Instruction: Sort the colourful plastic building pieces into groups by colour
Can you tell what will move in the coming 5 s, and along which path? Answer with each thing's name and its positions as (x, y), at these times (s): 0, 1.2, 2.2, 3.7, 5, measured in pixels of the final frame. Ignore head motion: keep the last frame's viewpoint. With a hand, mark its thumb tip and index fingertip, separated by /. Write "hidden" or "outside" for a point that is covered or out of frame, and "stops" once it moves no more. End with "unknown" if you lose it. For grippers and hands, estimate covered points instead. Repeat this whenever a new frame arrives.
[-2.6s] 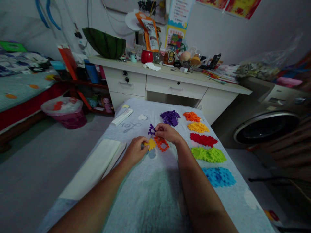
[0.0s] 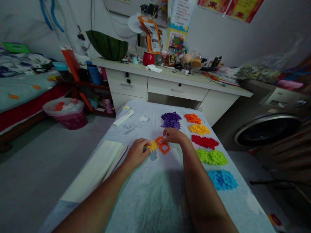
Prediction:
orange square plastic piece: (164, 148) (168, 132) (179, 127) (200, 120) hidden
orange square plastic piece: (160, 140) (160, 140) (160, 140) (160, 140) (170, 142)
right hand: (164, 142)/(164, 137) (169, 135)/(168, 132) (180, 132)/(178, 127) (201, 118)/(200, 117) (170, 141)/(169, 140)

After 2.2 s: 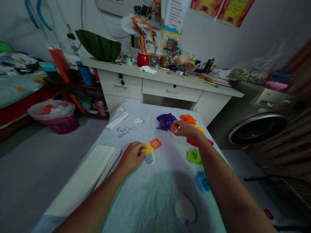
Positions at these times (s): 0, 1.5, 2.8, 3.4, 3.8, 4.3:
orange square plastic piece: (175, 128) (196, 121) hidden hidden hidden hidden
orange square plastic piece: (155, 144) (155, 144) (166, 144) (174, 130) (196, 116) (194, 120)
right hand: (175, 133)/(174, 128) (196, 119)/(195, 118) (166, 144)/(165, 142) (174, 136)/(173, 129) (194, 117)/(196, 116) (194, 120)/(195, 119)

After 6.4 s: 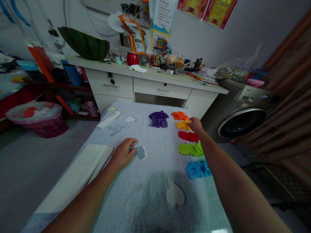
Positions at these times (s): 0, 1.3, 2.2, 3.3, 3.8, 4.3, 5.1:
bunch of blue plastic pieces: (198, 170) (198, 170) (199, 171) (190, 175) (162, 149) (153, 149) (157, 150)
left hand: (135, 148)/(138, 143) (136, 152)/(139, 147) (139, 156)/(145, 149) (189, 183)/(191, 164) (163, 155)/(160, 138) (148, 147)/(146, 136) (153, 155)/(155, 146)
right hand: (188, 124)/(190, 120) (152, 158)/(152, 152) (206, 156)/(206, 155) (190, 159)/(185, 160) (164, 139)/(161, 139) (182, 174)/(181, 161) (170, 161)/(167, 152)

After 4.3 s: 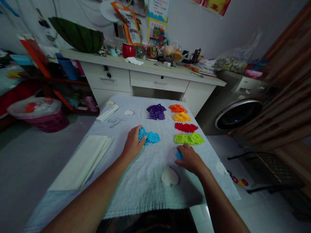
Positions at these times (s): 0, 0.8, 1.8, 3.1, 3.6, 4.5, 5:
bunch of green plastic pieces: (189, 139) (189, 139) (189, 139) (165, 136) (153, 129) (158, 139) (158, 139)
bunch of red plastic pieces: (186, 127) (186, 127) (186, 127) (186, 127) (186, 127) (183, 127) (172, 128)
left hand: (145, 136)/(143, 126) (150, 144)/(152, 136) (144, 134)/(144, 128) (160, 152)/(160, 134) (149, 139)/(150, 127) (152, 145)/(154, 134) (157, 149)/(160, 145)
right hand: (176, 160)/(177, 149) (166, 148)/(163, 141) (161, 134)/(160, 128) (167, 138)/(171, 133) (152, 131)/(155, 122) (183, 126)/(189, 123) (172, 134)/(172, 126)

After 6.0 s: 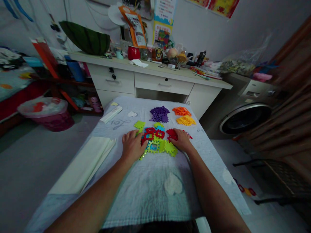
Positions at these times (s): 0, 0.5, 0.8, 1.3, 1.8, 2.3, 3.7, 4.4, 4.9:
bunch of yellow plastic pieces: (186, 120) (186, 120) (186, 120) (186, 120) (186, 120) (186, 120) hidden (164, 125) (148, 133)
left hand: (146, 140)/(144, 135) (151, 145)/(147, 135) (153, 147)/(151, 140) (145, 140)/(144, 138) (152, 145)/(149, 136) (152, 146)/(152, 142) (143, 135)/(145, 133) (146, 134)/(146, 130) (148, 138)/(146, 128)
right hand: (171, 139)/(173, 130) (172, 138)/(170, 134) (172, 137)/(169, 135) (180, 131)/(178, 130) (169, 135)/(164, 128) (174, 142)/(176, 138) unknown

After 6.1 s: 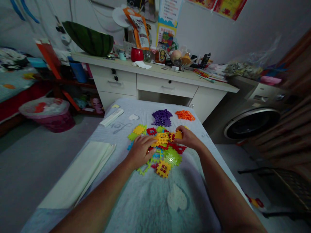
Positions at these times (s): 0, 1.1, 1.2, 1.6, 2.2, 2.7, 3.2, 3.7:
bunch of yellow plastic pieces: (161, 139) (143, 141) stops
bunch of purple plastic pieces: (162, 118) (161, 118) (162, 118) (159, 117) (154, 138) (155, 137) (155, 137) (154, 140)
left hand: (155, 149)/(157, 142) (141, 136)/(136, 127) (141, 137)/(138, 128) (141, 137)/(139, 129) (140, 134)/(140, 129) (144, 136)/(142, 132) (143, 136)/(142, 133) (143, 139)/(143, 136)
right hand: (175, 140)/(176, 133) (158, 114)/(167, 107) (156, 114)/(165, 108) (159, 119)/(163, 111) (152, 138)/(149, 127) (155, 119)/(160, 114) (159, 121)/(161, 115) (161, 140)/(158, 134)

